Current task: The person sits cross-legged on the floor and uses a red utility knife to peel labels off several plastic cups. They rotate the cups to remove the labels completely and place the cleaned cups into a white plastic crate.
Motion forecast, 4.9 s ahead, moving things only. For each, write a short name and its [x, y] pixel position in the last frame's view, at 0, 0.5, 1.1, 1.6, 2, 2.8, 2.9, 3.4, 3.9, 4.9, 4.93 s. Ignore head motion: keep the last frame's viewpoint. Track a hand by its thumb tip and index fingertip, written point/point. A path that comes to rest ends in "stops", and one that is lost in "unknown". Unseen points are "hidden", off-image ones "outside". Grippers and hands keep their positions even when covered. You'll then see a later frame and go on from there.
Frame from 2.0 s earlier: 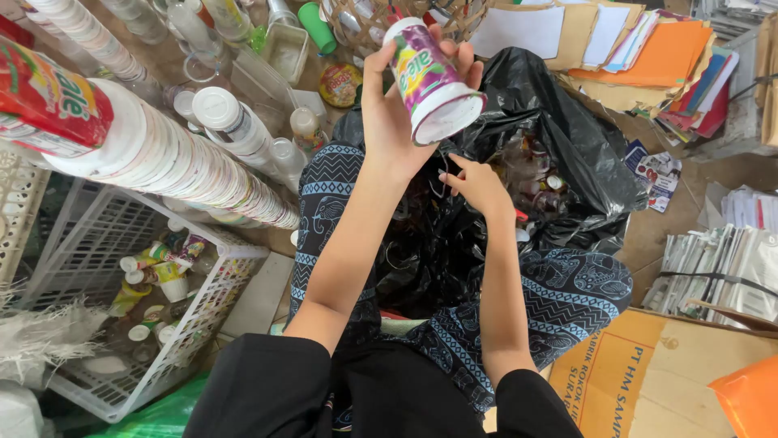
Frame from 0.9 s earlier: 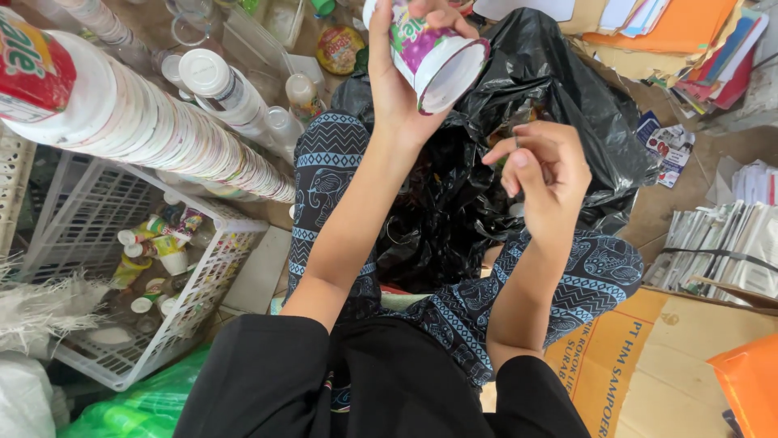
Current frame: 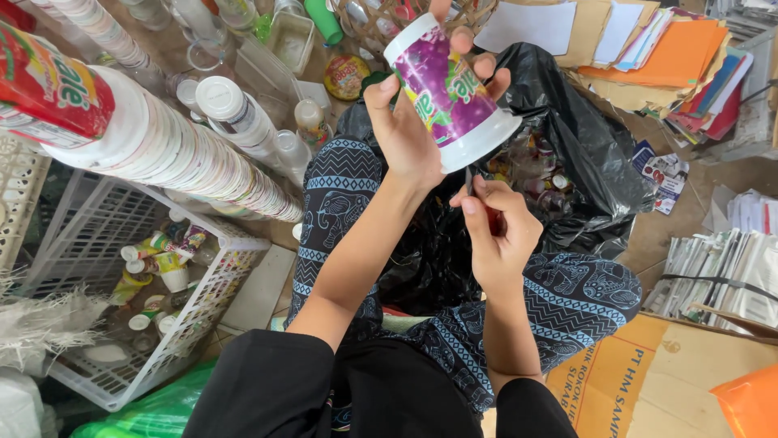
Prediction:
purple-labelled plastic cup: [447, 95] [422, 129] [435, 120] [445, 119] [417, 127] [432, 112] [438, 113] [443, 119] [450, 117] [456, 119] [456, 119]
red utility knife: [489, 215] [474, 225] [490, 212] [486, 213] [473, 216] [492, 204] [492, 208] [530, 193] [535, 187] [540, 182] [540, 182]
left hand: [396, 79]/[440, 7] [347, 79]/[393, 69] [362, 53]/[439, 4] [396, 52]/[403, 5] [326, 68]/[379, 36] [405, 74]/[414, 56] [411, 68]/[420, 56] [426, 76]/[426, 69] [436, 75]/[448, 77] [448, 76]/[457, 80] [448, 75]/[457, 80]
right hand: [463, 202]/[476, 203] [440, 217]/[454, 214] [462, 192]/[475, 192] [457, 196]/[474, 196] [443, 204]/[461, 199] [464, 187]/[476, 188] [464, 189]/[477, 188] [483, 164]/[495, 161] [489, 157]/[500, 159] [494, 157]/[507, 155] [495, 159]/[508, 158]

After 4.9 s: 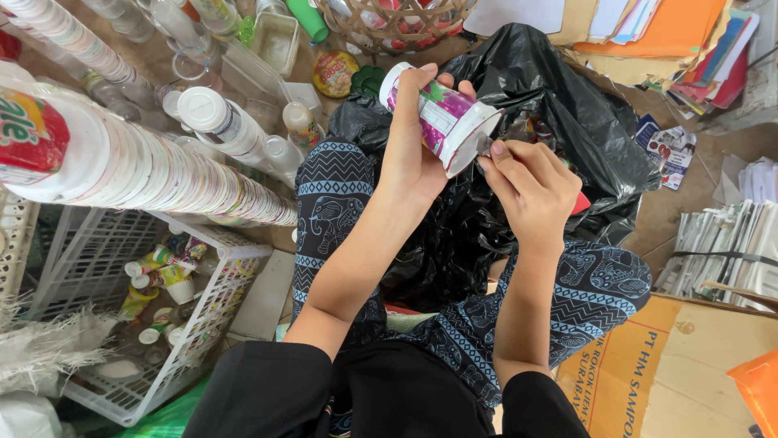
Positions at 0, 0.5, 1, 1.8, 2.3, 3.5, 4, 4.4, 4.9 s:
purple-labelled plastic cup: [440, 117] [441, 118] [404, 101] [415, 102] [423, 98] [439, 131] [438, 127] [441, 128] [442, 118]
red utility knife: [532, 176] [529, 181] [604, 184] [480, 160] [520, 198] [501, 208] [505, 197] [522, 184] [525, 164]
left hand: [427, 72]/[439, 74] [427, 75]/[442, 80] [381, 57]/[403, 60] [380, 61]/[430, 72] [362, 86]/[425, 49] [410, 96]/[428, 73] [410, 91]/[428, 85] [419, 96]/[447, 101] [426, 83]/[444, 84]
right hand: [484, 154]/[497, 153] [487, 158]/[494, 145] [591, 150]/[603, 124] [457, 165]/[466, 144] [525, 182]/[536, 158] [468, 191]/[485, 193] [465, 181]/[483, 187] [482, 171]/[492, 175] [486, 151]/[499, 151]

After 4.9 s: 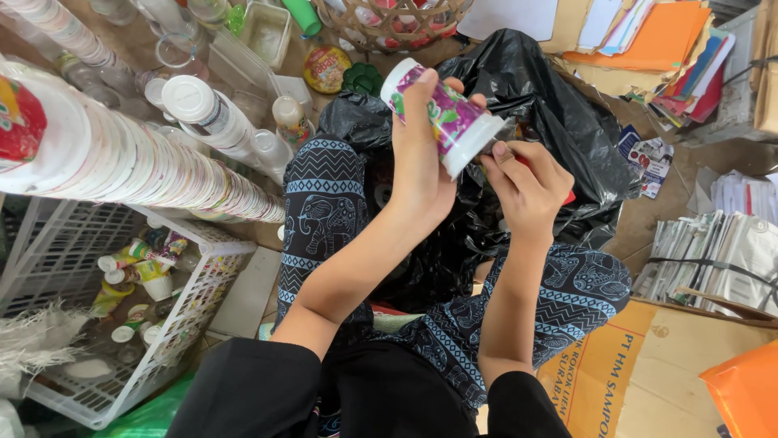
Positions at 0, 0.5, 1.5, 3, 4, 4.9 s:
purple-labelled plastic cup: [444, 117] [431, 89] [442, 111] [459, 125] [451, 127] [454, 141]
red utility knife: [523, 165] [497, 175] [503, 208] [520, 209] [525, 207] [532, 233]
left hand: [429, 80]/[447, 82] [386, 44]/[427, 50] [425, 74]/[444, 46] [446, 89]/[458, 67] [430, 81]/[448, 83] [442, 107]/[461, 90]
right hand: [483, 152]/[498, 152] [468, 162]/[484, 156] [472, 191]/[487, 188] [486, 185]/[499, 187] [496, 185]/[511, 194] [505, 215]/[524, 199]

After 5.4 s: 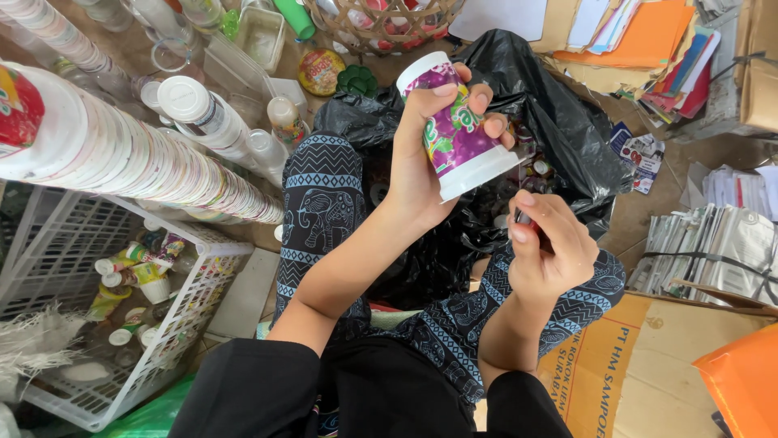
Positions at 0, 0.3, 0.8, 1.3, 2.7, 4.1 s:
purple-labelled plastic cup: [455, 125] [450, 120] [446, 122] [449, 120] [458, 120] [441, 81]
red utility knife: [530, 227] [516, 243] [526, 205] [541, 209] [509, 209] [481, 199]
left hand: [448, 94]/[463, 74] [443, 89]/[449, 64] [437, 87]/[451, 66] [441, 85]/[455, 64] [449, 84]/[454, 76] [368, 59]/[423, 22]
right hand: [510, 217]/[526, 197] [492, 234]/[501, 213] [510, 192]/[552, 157] [551, 188]/[606, 161] [484, 186]/[498, 167] [449, 188]/[473, 167]

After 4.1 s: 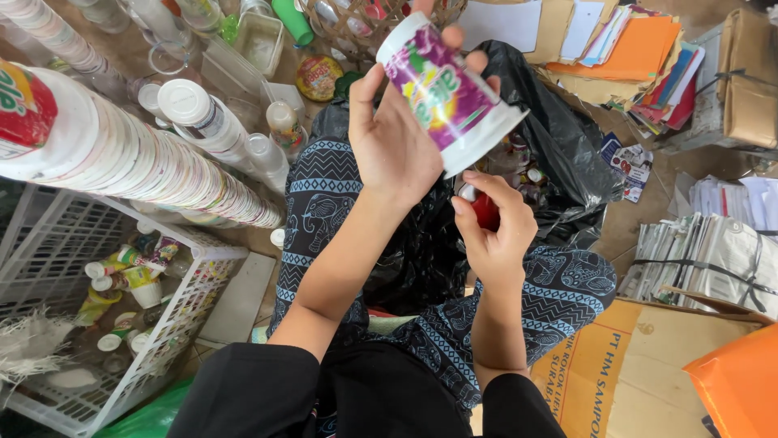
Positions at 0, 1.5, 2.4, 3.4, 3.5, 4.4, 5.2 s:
purple-labelled plastic cup: [447, 95] [371, 166] [242, 240] [257, 220] [257, 220] [282, 213] [295, 227]
red utility knife: [483, 208] [504, 197] [385, 183] [322, 193] [320, 194] [321, 191] [563, 116]
left hand: [377, 72]/[431, 39] [382, 122]/[378, 91] [267, 226]/[241, 223] [267, 238]/[257, 222] [271, 241]/[256, 220] [282, 213]/[282, 214] [327, 157]/[323, 142]
right hand: [451, 197]/[475, 177] [485, 189]/[497, 169] [405, 141]/[392, 111] [322, 138]/[307, 142] [320, 138]/[305, 142] [313, 134]/[298, 140] [616, 78]/[590, 70]

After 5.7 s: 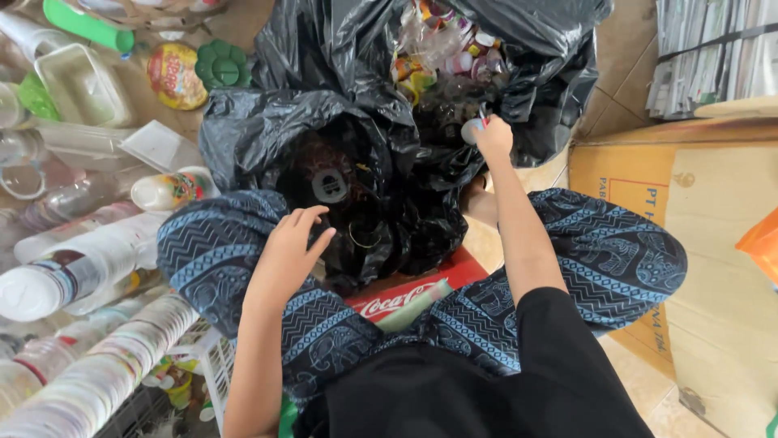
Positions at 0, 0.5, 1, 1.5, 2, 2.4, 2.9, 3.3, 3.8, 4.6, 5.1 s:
red utility knife: [485, 123] [490, 166] [475, 185] [538, 137] [371, 263] [369, 198] [360, 167] [366, 135] [370, 118] [342, 122] [318, 172]
white cup with brown label: [472, 130] [451, 164] [434, 179] [509, 69] [392, 150] [351, 129] [348, 96] [356, 84] [355, 81] [342, 97] [318, 54]
left hand: [332, 230]/[328, 211] [318, 225]/[309, 206] [320, 214]/[314, 198] [318, 209]/[314, 193] [361, 244]/[324, 127] [320, 224]/[239, 123] [312, 174]/[221, 89] [299, 144]/[226, 91] [304, 132]/[241, 72] [235, 60]/[297, 73] [244, 101]/[185, 29]
right hand: [473, 129]/[486, 127] [463, 157]/[467, 152] [445, 175]/[439, 161] [538, 75]/[541, 85] [385, 153]/[361, 171] [369, 134]/[333, 130] [315, 145]/[332, 143] [326, 117]/[332, 117] [327, 113]/[340, 113] [306, 118]/[317, 113] [297, 202]/[290, 89]

